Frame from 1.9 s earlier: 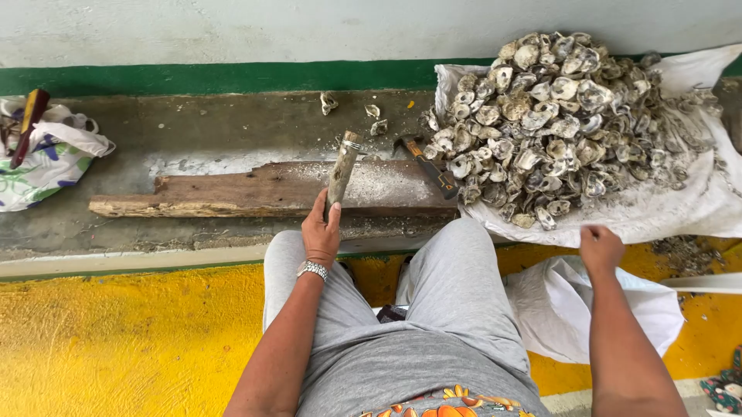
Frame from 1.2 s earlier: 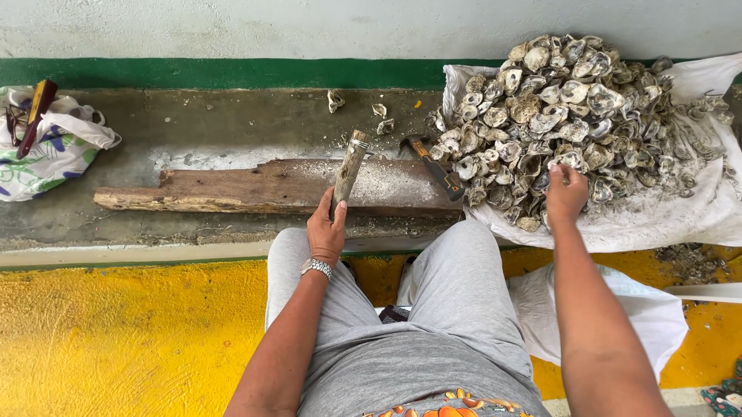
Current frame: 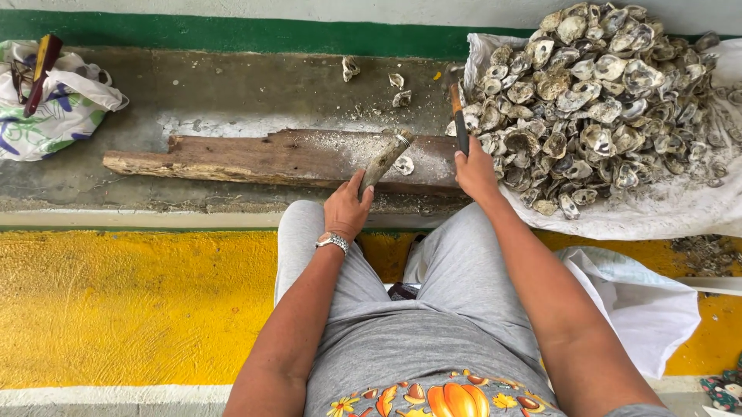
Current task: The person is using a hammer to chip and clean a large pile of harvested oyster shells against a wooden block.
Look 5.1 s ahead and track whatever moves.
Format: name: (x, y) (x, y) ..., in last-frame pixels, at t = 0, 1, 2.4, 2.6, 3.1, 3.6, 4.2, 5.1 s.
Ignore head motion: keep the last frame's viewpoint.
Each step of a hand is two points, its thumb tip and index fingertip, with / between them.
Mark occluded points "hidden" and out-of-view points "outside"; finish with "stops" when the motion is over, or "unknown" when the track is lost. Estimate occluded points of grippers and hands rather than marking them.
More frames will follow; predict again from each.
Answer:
wooden stick with nail punch: (383, 161) (382, 167) (392, 169) (387, 159) (373, 155) (368, 153) stops
claw hammer with orange and black handle: (459, 120) (441, 148) (450, 143) stops
small white oyster shell: (403, 166) (403, 166) (427, 161) (437, 155) (622, 262) hidden hidden hidden
oyster shell with dark patch: (597, 140) (597, 140) (597, 140) (597, 140) (597, 140) (597, 140) (597, 133) (405, 156)
left hand: (369, 187)/(362, 170) (370, 190)/(362, 173) (378, 193)/(372, 172) (371, 189)/(366, 170) (372, 187)/(356, 166) (365, 180)/(350, 166) stops
right hand: (457, 156)/(463, 144) (449, 214)/(456, 175) (426, 168)/(436, 170) (438, 163)/(444, 169) (621, 268)/(624, 270) (610, 194)/(611, 196) (611, 138)/(604, 137) (413, 164)/(411, 158)

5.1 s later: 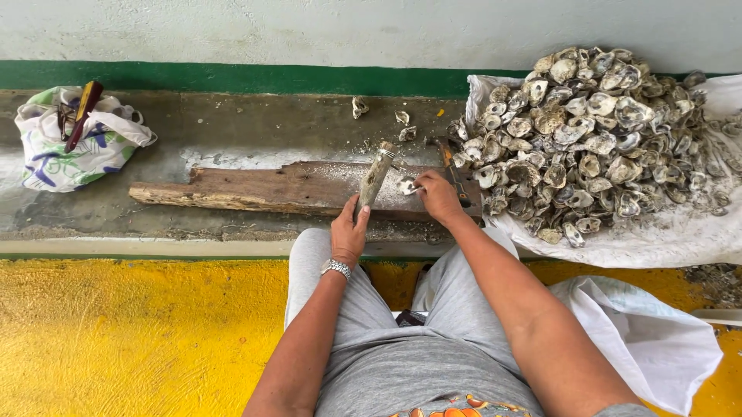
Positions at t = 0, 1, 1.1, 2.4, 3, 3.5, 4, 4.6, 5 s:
wooden stick with nail punch: (373, 180) (383, 185) (385, 189) (387, 196) (380, 188) (392, 189) (374, 180) (366, 178) (364, 182)
claw hammer with orange and black handle: (451, 169) (466, 137) (467, 150) (432, 197) (456, 190) stops
oyster shell with dark patch: (407, 185) (410, 185) (410, 185) (410, 185) (409, 178) (426, 172) (442, 178) hidden hidden
open white woven sack: (643, 336) (643, 336) (643, 336) (643, 336) (643, 336) (643, 336) (643, 336) (616, 334) (627, 341)
left hand: (366, 206)/(357, 195) (372, 211)/(365, 197) (373, 212)/(365, 197) (375, 217)/(369, 204) (377, 214)/(360, 198) (384, 220)/(374, 197) (374, 212)/(360, 192) (368, 208)/(351, 190) (371, 213)/(351, 194)
right hand: (416, 192)/(414, 186) (457, 185)/(459, 183) (454, 193)/(457, 187) (458, 223)/(455, 188) (445, 205)/(449, 203) (433, 166)/(441, 160) (448, 183)/(446, 168) (637, 309)/(664, 313) (563, 210)/(562, 206)

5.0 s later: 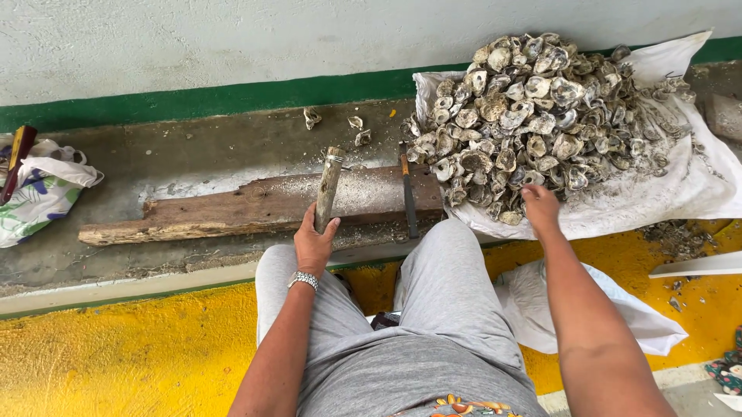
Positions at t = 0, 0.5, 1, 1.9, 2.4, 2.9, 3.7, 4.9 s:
wooden stick with nail punch: (327, 189) (324, 186) (333, 187) (348, 196) (351, 199) (352, 193) (354, 193) (341, 195)
claw hammer with orange and black handle: (408, 189) (408, 189) (408, 189) (392, 160) (392, 187) (380, 180) (380, 192) (410, 181)
small gray oyster shell: (532, 178) (531, 179) (376, 193) (367, 197) (367, 197) (367, 197) (367, 197) (360, 193)
left hand: (337, 219)/(316, 203) (331, 212)/(314, 203) (333, 213)/(320, 202) (341, 221)/(329, 207) (343, 222)/(334, 208) (344, 212)/(336, 200) (346, 209)/(339, 202) (336, 220)/(325, 209)
right hand: (524, 192)/(523, 188) (523, 183)/(523, 182) (388, 193)/(382, 184) (404, 183)/(407, 171) (417, 225)/(425, 196) (418, 221)/(425, 189) (409, 224)/(413, 194) (407, 190)/(416, 192)

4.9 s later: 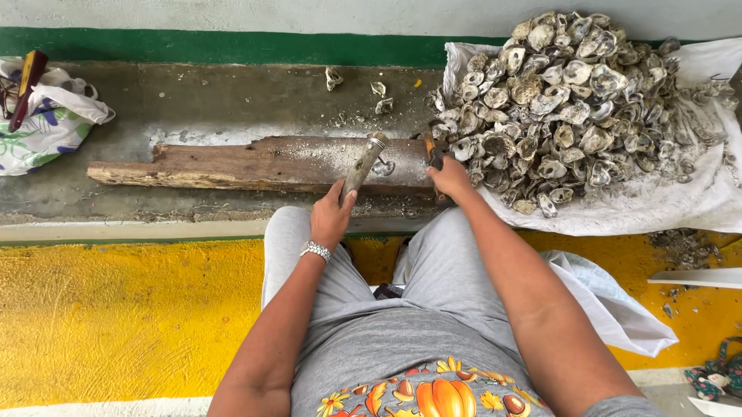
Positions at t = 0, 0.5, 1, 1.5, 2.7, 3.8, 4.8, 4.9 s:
wooden stick with nail punch: (362, 167) (372, 168) (355, 158) (352, 158) (354, 161) (346, 158) (371, 167) (372, 166)
claw hammer with orange and black handle: (435, 160) (427, 144) (427, 144) (427, 144) (427, 144) (427, 144) (439, 162) (438, 165)
small gray oyster shell: (383, 167) (409, 158) (547, 207) hidden hidden hidden hidden hidden
cream oyster shell: (595, 140) (595, 140) (595, 140) (595, 140) (601, 137) (386, 163) (388, 169) (388, 169)
open white woven sack: (603, 302) (603, 302) (603, 302) (584, 303) (606, 313) stops
right hand: (428, 170)/(436, 173) (412, 160)/(419, 175) (549, 216)/(547, 214) (581, 314)/(591, 308) (590, 154)/(586, 148) (400, 192)/(394, 175) (442, 212)/(445, 219) (443, 215)/(447, 218)

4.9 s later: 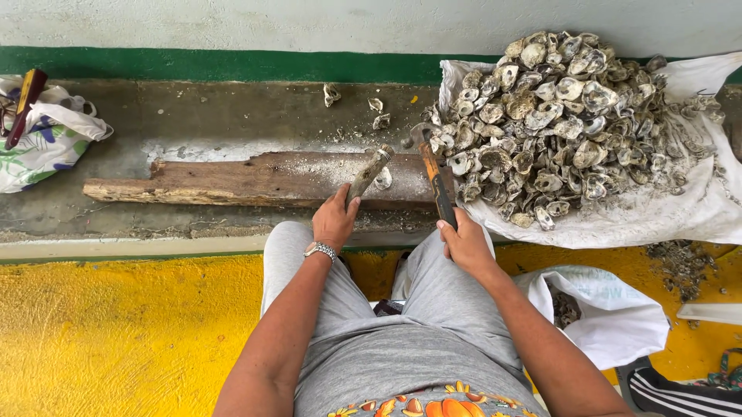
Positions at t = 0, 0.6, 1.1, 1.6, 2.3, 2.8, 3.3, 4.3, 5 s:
wooden stick with nail punch: (368, 175) (370, 171) (367, 172) (356, 176) (366, 176) (340, 171) (344, 171) stops
claw hammer with orange and black handle: (432, 173) (414, 169) (418, 166) (430, 164) (431, 153) stops
cream oyster shell: (383, 178) (383, 178) (383, 178) (383, 178) (405, 174) (571, 234) hidden hidden hidden
left hand: (357, 198)/(348, 183) (360, 190)/(352, 183) (359, 190)/(349, 182) (352, 201)/(340, 191) (358, 205)/(349, 190) (344, 199)/(335, 190) stops
right hand: (438, 221)/(442, 225) (432, 217)/(436, 194) (428, 206)/(429, 189) (426, 182)/(427, 182) (410, 182)/(416, 190) (572, 243)/(569, 244) (581, 254)/(579, 254) (463, 147)/(469, 133) (453, 133)/(467, 117)

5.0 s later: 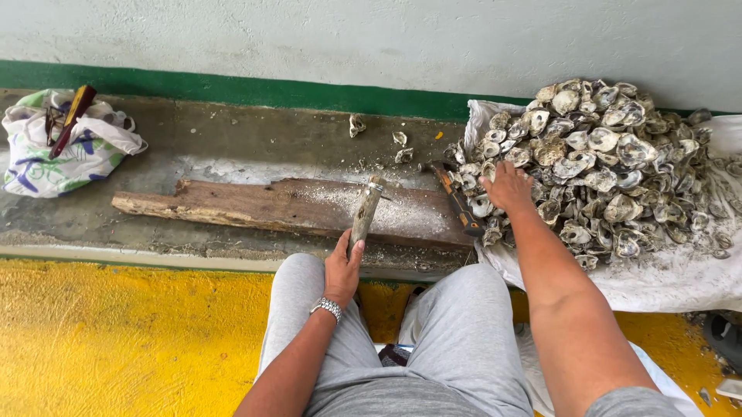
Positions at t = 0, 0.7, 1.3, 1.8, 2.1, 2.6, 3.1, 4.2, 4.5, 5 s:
wooden stick with nail punch: (365, 213) (362, 216) (371, 226) (375, 227) (373, 230) (374, 228) (375, 229) (375, 228) (382, 228) (383, 225)
claw hammer with orange and black handle: (453, 195) (448, 192) (482, 183) (435, 244) (419, 243) (413, 231) (425, 231) (448, 220) (443, 199) (443, 199)
bright white oyster shell: (488, 173) (391, 228) (391, 228) (391, 228) (391, 228) (391, 228) (391, 228) (391, 228) (409, 216) (416, 205)
left hand: (361, 241)/(352, 229) (359, 245)/(349, 233) (363, 254)/(353, 239) stops
right hand: (479, 179)/(495, 163) (435, 227)/(429, 215) (453, 227)/(454, 220) (444, 296)/(454, 263) (434, 293)/(442, 255) (432, 284)/(437, 242) (436, 291)/(451, 249) (445, 231)/(447, 222) (427, 214)/(438, 220) (415, 210)/(418, 219)

